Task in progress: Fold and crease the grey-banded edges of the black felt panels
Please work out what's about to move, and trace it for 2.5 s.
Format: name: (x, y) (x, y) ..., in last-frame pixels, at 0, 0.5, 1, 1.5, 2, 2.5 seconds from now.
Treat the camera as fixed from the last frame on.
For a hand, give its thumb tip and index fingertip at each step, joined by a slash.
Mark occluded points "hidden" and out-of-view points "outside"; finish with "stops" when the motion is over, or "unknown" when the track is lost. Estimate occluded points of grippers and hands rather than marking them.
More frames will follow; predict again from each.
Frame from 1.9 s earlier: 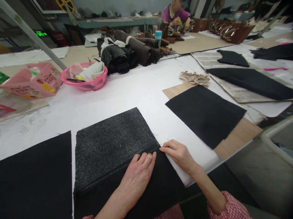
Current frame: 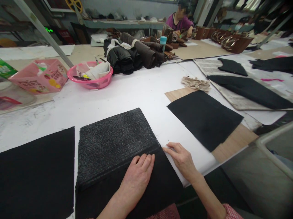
black felt panel with grey band: (122, 165) (119, 167) (118, 168) (116, 169) stops
left hand: (146, 167)/(154, 156) (143, 176)/(151, 164) (137, 183)/(142, 169) (102, 201)/(110, 183) (84, 206)/(94, 191) (92, 200)/(99, 190)
right hand: (171, 151)/(163, 148) (160, 152)/(158, 151) (146, 163)/(142, 160) (147, 159)/(144, 162) (142, 165)/(141, 162) (137, 169)/(135, 169)

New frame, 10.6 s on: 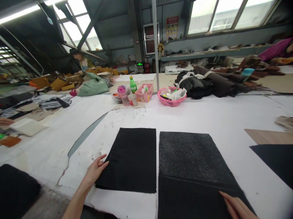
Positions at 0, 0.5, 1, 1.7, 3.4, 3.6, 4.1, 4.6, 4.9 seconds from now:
left hand: (110, 161)/(107, 155) (111, 161)/(107, 156) (111, 162)/(107, 156) (109, 164)/(105, 157) (168, 205)/(170, 193) (167, 204)/(170, 193) (166, 198)/(169, 190) (167, 184)/(166, 184) (167, 183)/(166, 184)

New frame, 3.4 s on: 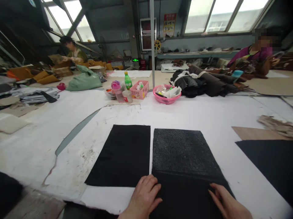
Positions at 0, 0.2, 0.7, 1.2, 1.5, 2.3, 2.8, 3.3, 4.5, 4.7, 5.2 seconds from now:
left hand: (160, 199)/(162, 187) (159, 197)/(162, 188) (158, 192)/(161, 184) (160, 178)/(159, 179) (160, 178)/(159, 179) (159, 176)/(158, 175) (154, 175)/(158, 176) (154, 176)/(157, 176) (154, 177)/(157, 176) (153, 178)/(156, 175) (153, 181)/(158, 175)

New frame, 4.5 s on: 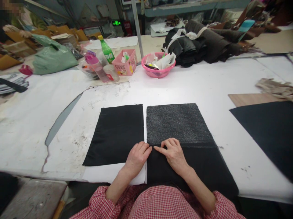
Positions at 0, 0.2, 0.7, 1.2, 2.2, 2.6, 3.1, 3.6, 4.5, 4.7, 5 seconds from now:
left hand: (149, 151)/(152, 149) (148, 152)/(151, 149) (148, 155)/(153, 149) (149, 155)/(153, 149) (151, 156)/(157, 149) (152, 156)/(159, 149) (155, 155)/(161, 149) (155, 156)/(163, 148) (158, 157)/(167, 149) stops
right hand: (161, 150)/(154, 147) (161, 149)/(154, 147) (160, 150)/(155, 147) (160, 150)/(155, 148) (164, 150)/(159, 148) (168, 150)/(163, 148) (168, 150)/(164, 148) (173, 150)/(168, 148) (176, 151)/(170, 148) stops

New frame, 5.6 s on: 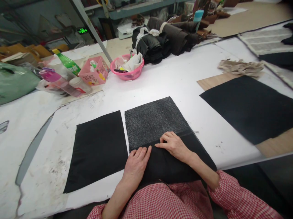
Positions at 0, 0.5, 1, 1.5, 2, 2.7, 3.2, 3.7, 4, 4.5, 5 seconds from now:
left hand: (143, 157)/(151, 147) (145, 156)/(154, 147) (148, 155)/(157, 146) (151, 153)/(161, 145) (155, 153)/(164, 144) (159, 151)/(168, 143) (159, 151)/(168, 143) (163, 150)/(171, 142) (164, 149)/(173, 141) (166, 148)/(175, 141) (169, 147)/(177, 140)
right hand: (160, 146)/(156, 146) (161, 145)/(157, 145) (165, 145)/(160, 144) (169, 144)/(165, 143) (172, 143)/(168, 142) (175, 142)/(171, 141) (178, 141)/(174, 141) (178, 142)/(174, 140) (181, 141)/(177, 140) (184, 140)/(179, 139) (187, 139)/(181, 138)

